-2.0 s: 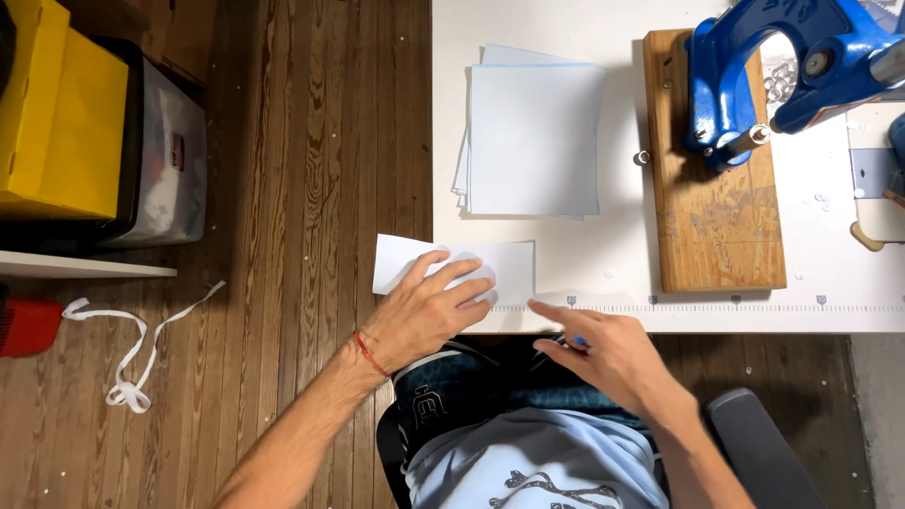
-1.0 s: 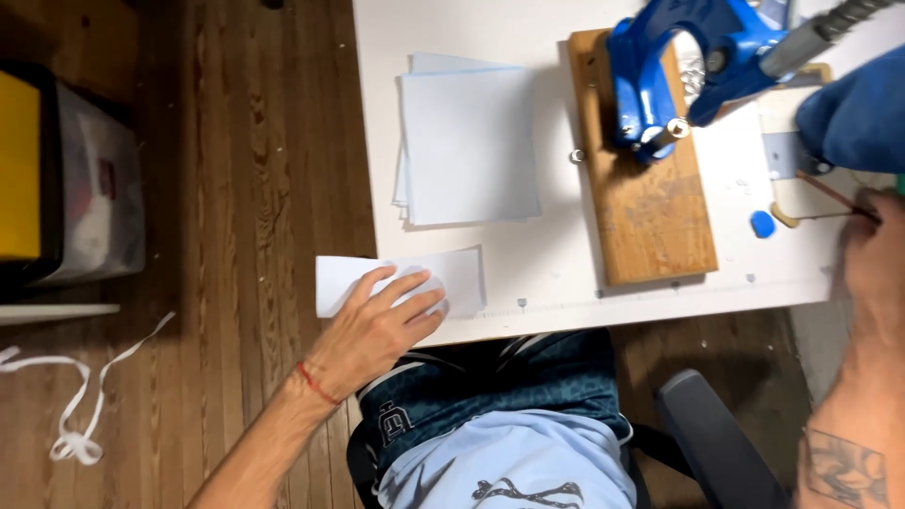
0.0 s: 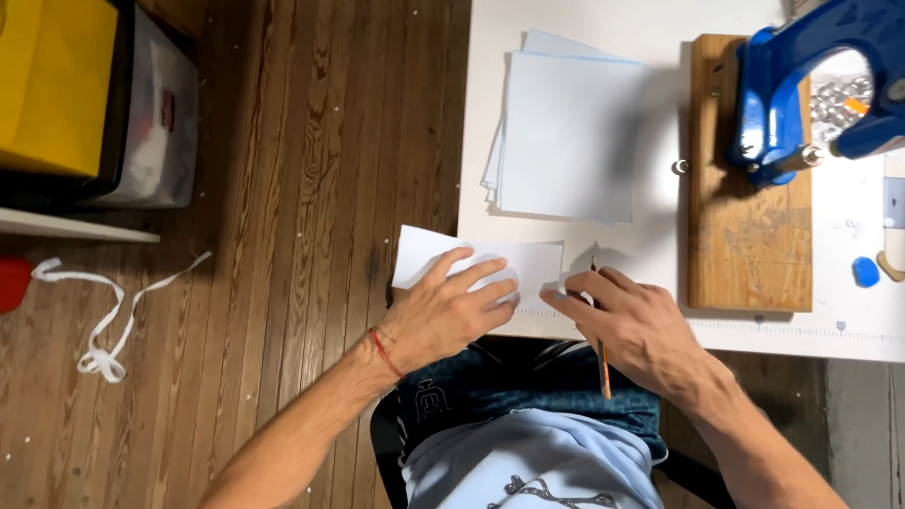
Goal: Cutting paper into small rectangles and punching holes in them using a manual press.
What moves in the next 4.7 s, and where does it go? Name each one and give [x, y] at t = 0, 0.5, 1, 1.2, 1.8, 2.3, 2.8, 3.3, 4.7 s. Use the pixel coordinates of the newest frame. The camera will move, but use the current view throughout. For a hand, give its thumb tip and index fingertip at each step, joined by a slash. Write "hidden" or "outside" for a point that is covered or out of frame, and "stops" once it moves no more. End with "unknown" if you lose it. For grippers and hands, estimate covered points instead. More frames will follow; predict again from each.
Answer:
white paper sheet: [478, 267] [484, 273] [530, 241] [539, 245] [552, 220] [551, 218] [552, 217] [556, 217] [560, 217]
orange and black pencil: [600, 332] [590, 335] [585, 376] [590, 379] [600, 361] [603, 359] [609, 292] [608, 280] [607, 276]
left hand: [501, 306]/[506, 310] [500, 315]/[508, 312] [478, 292]/[495, 283] [475, 287]/[501, 280] [494, 275]/[507, 258] [526, 285]/[508, 258] stops
right hand: [581, 306]/[557, 306] [576, 317]/[554, 317] [578, 353]/[538, 329] [579, 356]/[540, 333] [583, 341]/[563, 331] [584, 339]/[570, 336] [563, 307]/[567, 291] [561, 281]/[572, 275] [565, 273]/[572, 271]

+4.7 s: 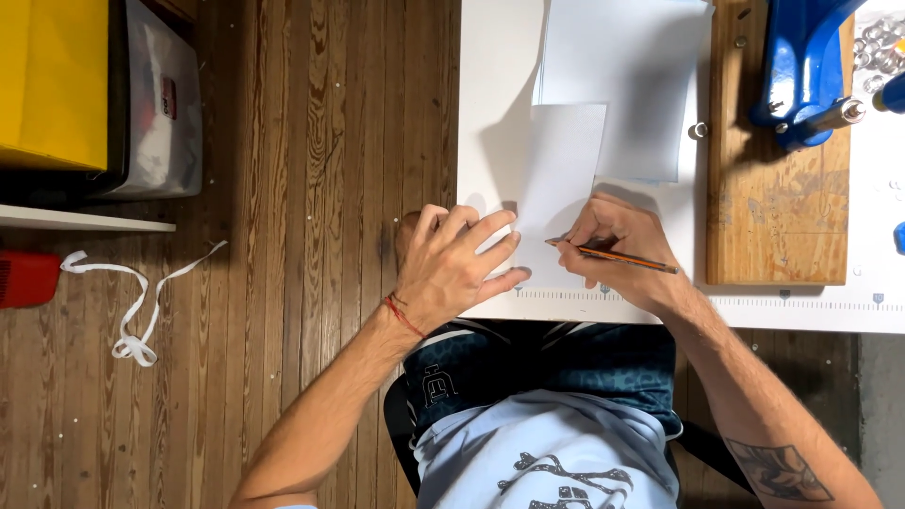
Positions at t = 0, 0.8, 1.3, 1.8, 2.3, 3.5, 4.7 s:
white paper sheet: [561, 195] [559, 193] [558, 190] [556, 176] [556, 184] [560, 201] [477, 197]
orange and black pencil: [612, 256] [597, 247] [585, 241] [597, 246] [597, 240] [584, 228] [899, 217]
left hand: [528, 265]/[513, 238] [529, 266]/[513, 241] [528, 269]/[513, 239] [597, 245]/[596, 230] [581, 233]/[597, 214] [558, 290]/[537, 249] [459, 279]/[426, 251]
right hand: [569, 254]/[577, 250] [560, 254]/[568, 253] [547, 252]/[563, 249] [544, 252]/[566, 253] [555, 244]/[571, 249] [552, 242]/[545, 237] [894, 240]/[889, 243]

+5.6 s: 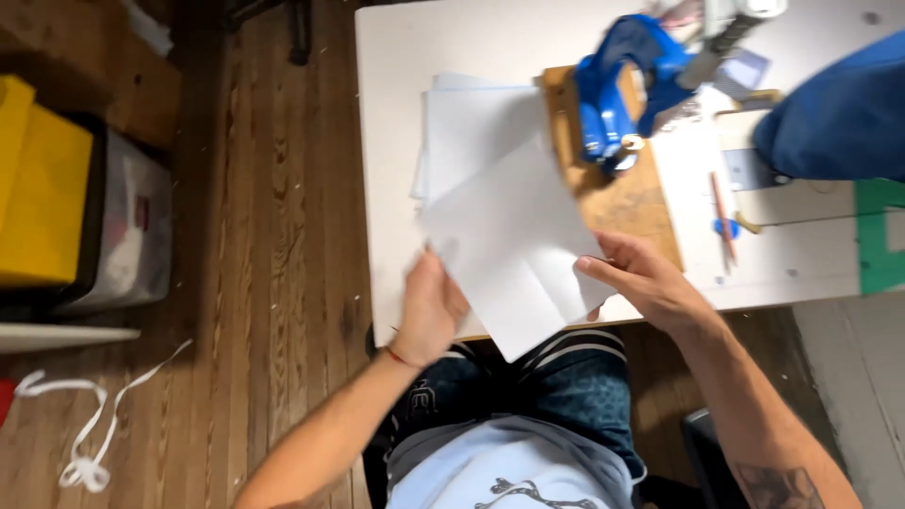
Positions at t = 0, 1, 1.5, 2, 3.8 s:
white paper sheet: [516, 247] [603, 194] [592, 188] stops
left hand: [433, 249]/[452, 211] [604, 130]/[600, 137] [618, 127]/[599, 130] [634, 125]/[620, 126] [616, 142]/[609, 122]
right hand: [577, 264]/[563, 246] [642, 148]/[643, 131] [647, 130]/[655, 106] [643, 120]/[657, 90] outside

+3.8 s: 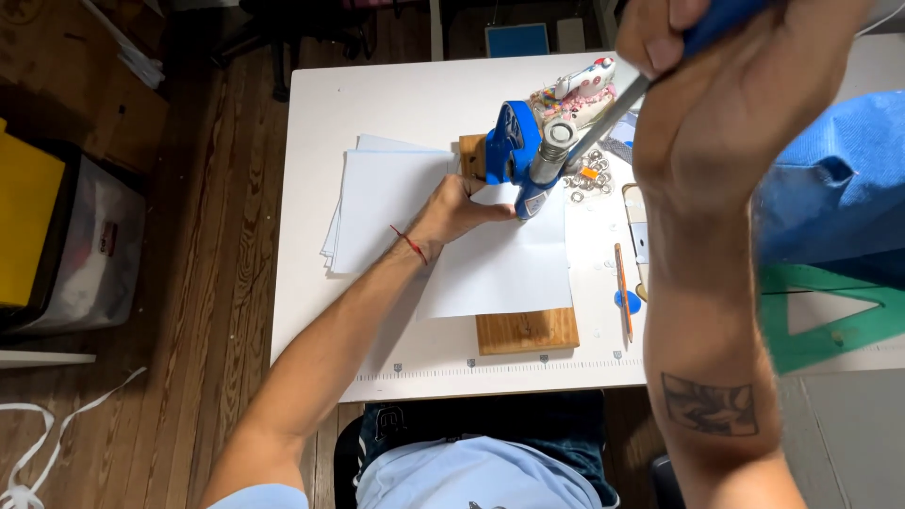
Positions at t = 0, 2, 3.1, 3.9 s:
white paper sheet: [502, 254] [506, 267] [491, 254] [558, 305]
metal lever of the blue hand press: [629, 96] [596, 200] [555, 38] [555, 38]
left hand: [515, 214]/[515, 193] [521, 206]/[470, 221] [437, 253]/[438, 248] [452, 298]/[486, 271]
right hand: outside/[692, 14] [605, 307]/[654, 349] [619, 152]/[649, 106] [577, 260]/[575, 264]

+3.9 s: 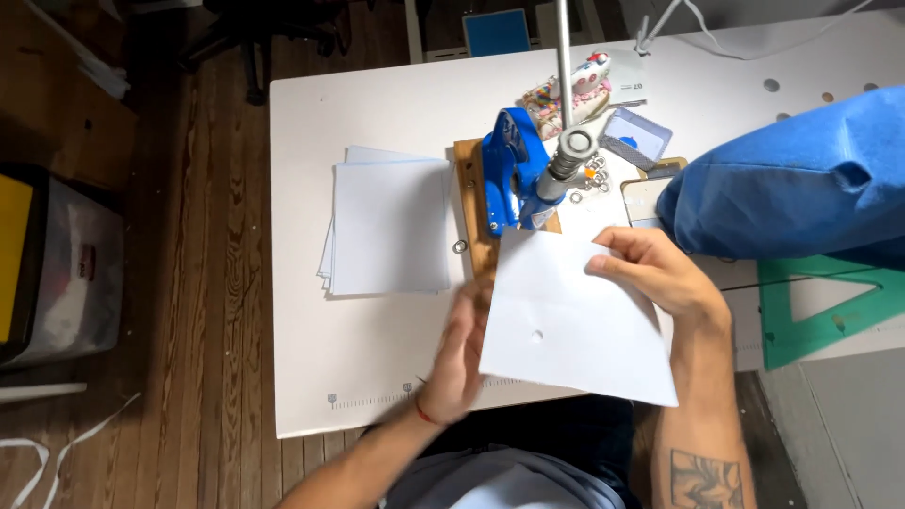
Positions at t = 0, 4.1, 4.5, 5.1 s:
white paper sheet: [573, 314] [527, 263] [537, 255] [514, 300]
metal lever of the blue hand press: [563, 54] hidden [608, 75] [523, 70]
left hand: [464, 316]/[495, 283] [499, 220]/[505, 209] [520, 232]/[519, 195] [476, 298]/[476, 250]

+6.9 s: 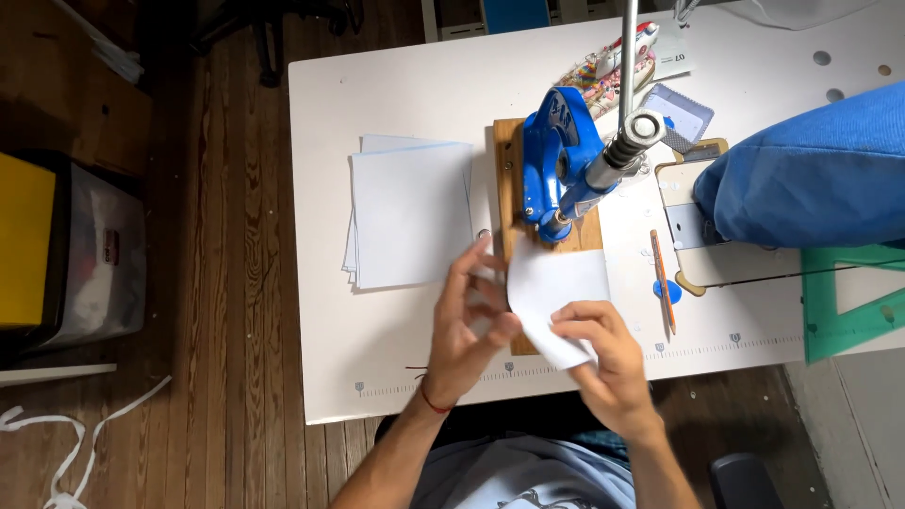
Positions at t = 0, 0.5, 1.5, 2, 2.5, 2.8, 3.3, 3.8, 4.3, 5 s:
white paper sheet: [559, 297] [529, 342] [519, 326] [534, 330] [499, 333] [484, 316] [479, 315] [476, 321] [473, 320] [489, 323]
left hand: [516, 321]/[489, 241] [477, 282]/[477, 301] [494, 288]/[456, 329] [509, 296]/[476, 336] [456, 300]/[448, 255] [431, 289]/[418, 256] [426, 287]/[414, 260] [425, 292]/[415, 264] [420, 294]/[410, 262] [450, 289]/[427, 248]
right hand: [566, 348]/[553, 330] [574, 295]/[560, 295] [626, 275]/[635, 258] [588, 310]/[597, 299] [679, 236]/[681, 219] [612, 187]/[620, 179] [610, 195]/[623, 184] [658, 176]/[661, 180] [640, 176]/[641, 176] [645, 174]/[649, 177]

